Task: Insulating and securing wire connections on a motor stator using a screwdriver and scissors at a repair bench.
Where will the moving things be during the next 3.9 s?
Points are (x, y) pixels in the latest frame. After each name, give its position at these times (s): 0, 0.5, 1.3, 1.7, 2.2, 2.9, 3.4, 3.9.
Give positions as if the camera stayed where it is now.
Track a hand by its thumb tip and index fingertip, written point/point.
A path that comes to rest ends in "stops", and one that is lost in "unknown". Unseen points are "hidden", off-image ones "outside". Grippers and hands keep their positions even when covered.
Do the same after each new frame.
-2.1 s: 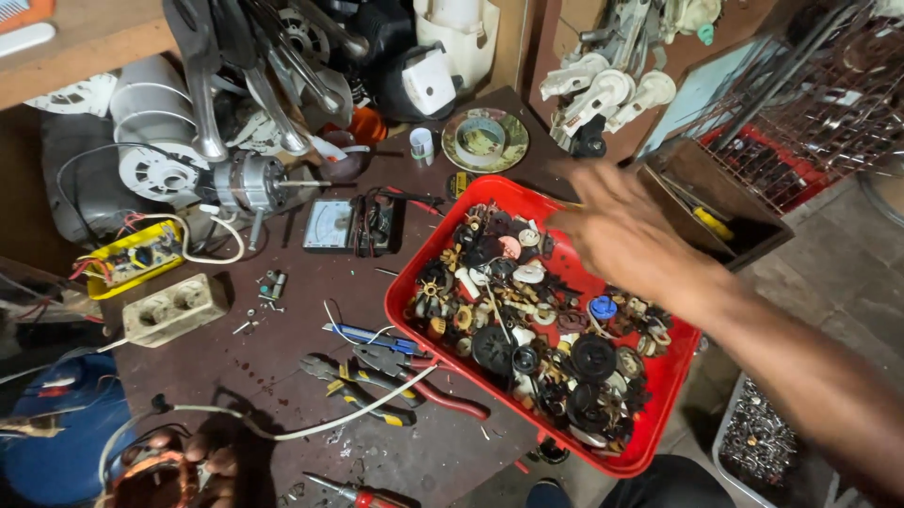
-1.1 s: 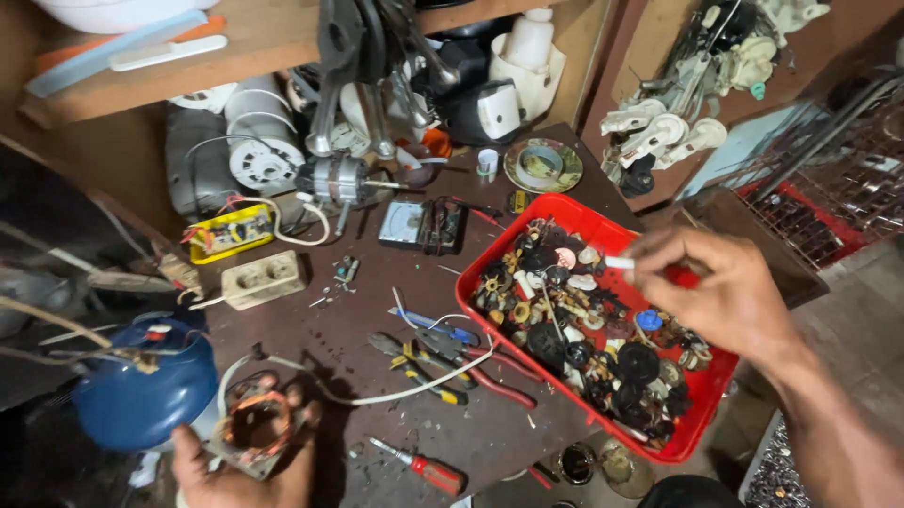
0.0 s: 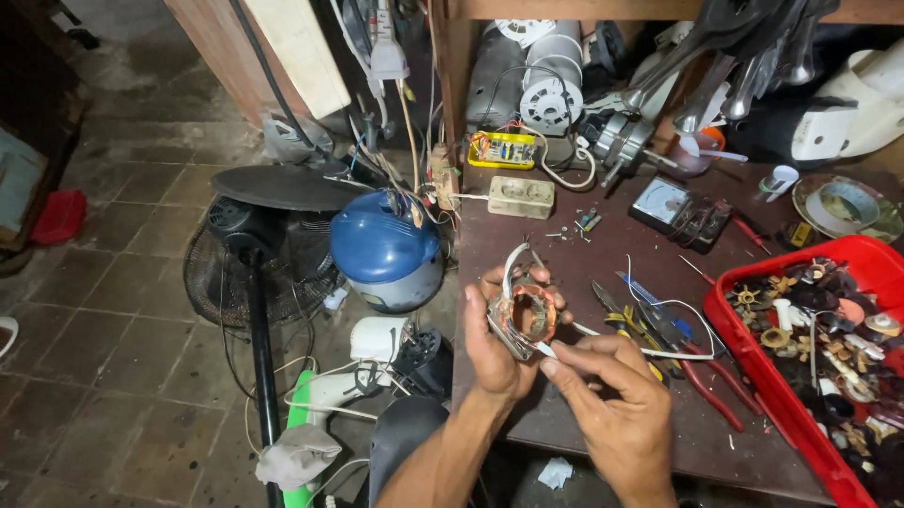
white insulating sleeve: (545, 349) (540, 352) (547, 348) (548, 352) (548, 347) (548, 341) (545, 332) (543, 325)
left hand: (472, 288)/(513, 276) (472, 291)/(514, 280) (490, 298)/(520, 281) (488, 299)/(519, 282) (489, 301)/(519, 283) (506, 309)/(529, 285) (510, 310)/(527, 285) (495, 290)/(527, 278)
right hand: (551, 366)/(555, 346) (544, 367)/(548, 348) (551, 362)/(555, 347) (552, 366)/(556, 352) (551, 364)/(555, 349) (551, 354)/(557, 338) (548, 346)/(552, 331) (562, 342)/(562, 319)

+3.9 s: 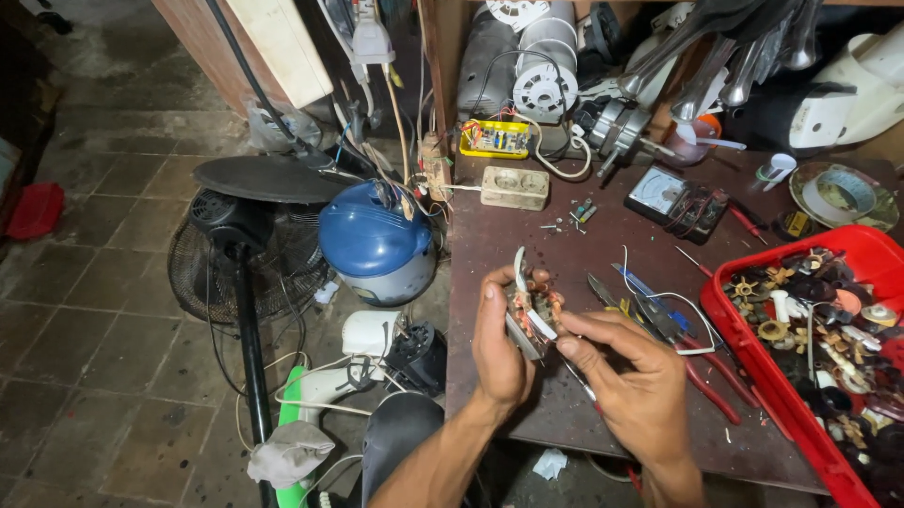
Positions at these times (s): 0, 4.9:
right hand: (561, 343)/(561, 319) outside

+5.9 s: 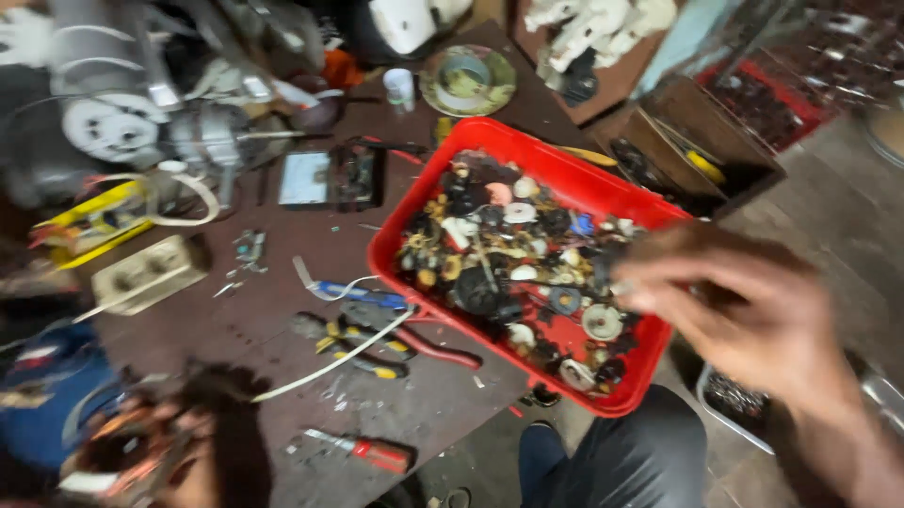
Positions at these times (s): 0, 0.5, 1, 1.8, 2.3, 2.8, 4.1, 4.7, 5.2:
copper-wound motor stator with white cable: hidden (161, 472) (143, 482) (158, 473) (163, 473) (164, 475) (161, 487) (167, 475) (120, 460)
white insulating sleeve: hidden (164, 465) (143, 472) (163, 458) (171, 454) (173, 456) (177, 476) (174, 456) (98, 459)
short white insulating sleeve: (621, 288) (296, 476) (190, 478) (166, 492) (163, 493) (179, 483) (229, 450) (223, 461) (285, 483)
right hand: (629, 307)/(632, 285) (304, 488)/(303, 474) (198, 502)/(189, 478) outside/(164, 499) outside/(158, 503) (186, 504)/(181, 495) (236, 474)/(235, 445) (237, 478)/(234, 464) (317, 489)/(297, 495)

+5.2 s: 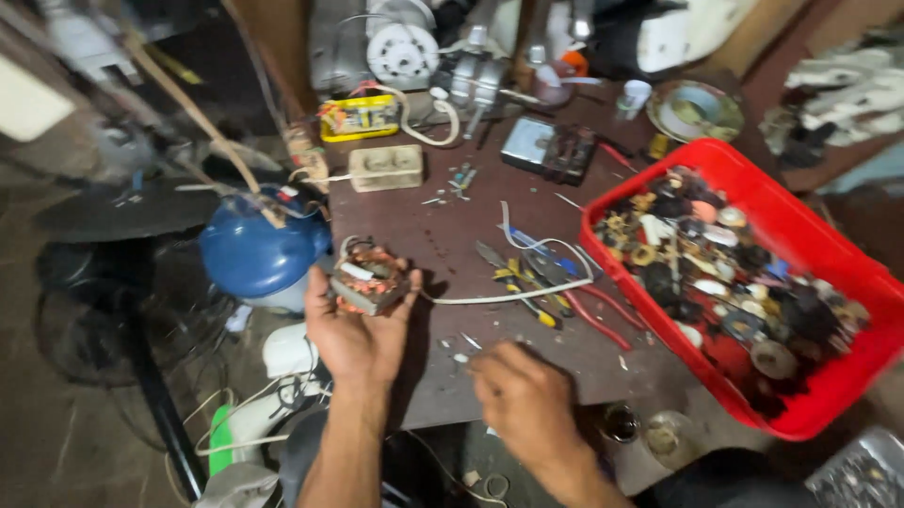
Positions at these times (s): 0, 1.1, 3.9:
copper-wound motor stator with white cable: (367, 279) (384, 283) (345, 285)
red plastic tray of spare parts: (737, 285) (750, 291) outside
white insulating sleeve: (356, 271) (364, 283) (324, 294)
short white insulating sleeve: (460, 358) (482, 364) (482, 364)
left hand: (316, 269)/(361, 249) (338, 286)/(375, 254) (295, 300)/(342, 259)
right hand: (485, 375)/(471, 371) (833, 421)/(847, 394) outside

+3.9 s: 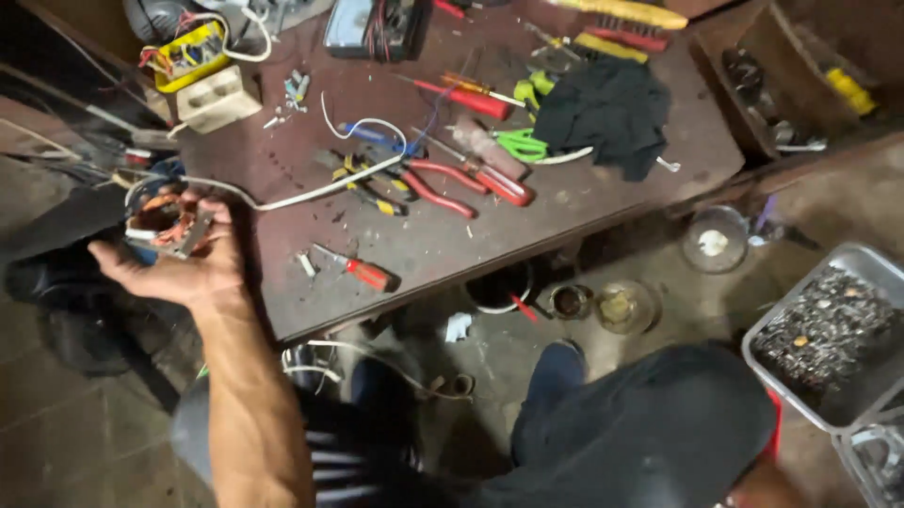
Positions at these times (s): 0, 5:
right hand: (813, 441)/(778, 450) (790, 96)/(795, 101)

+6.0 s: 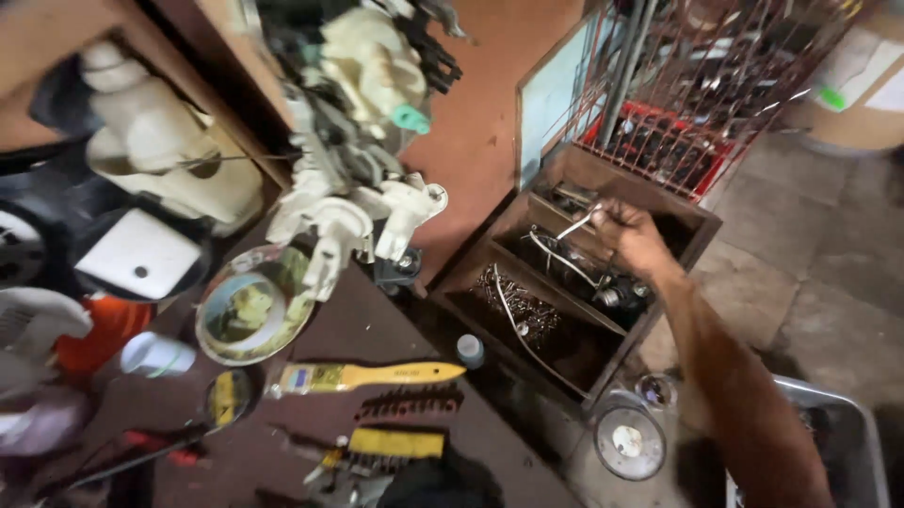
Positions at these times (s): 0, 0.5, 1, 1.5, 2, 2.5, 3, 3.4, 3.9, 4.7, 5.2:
black sleeved wire piece with white tip: (579, 223) outside hidden hidden hidden hidden outside outside hidden hidden hidden
right hand: (592, 214)/(591, 212) outside outside unknown

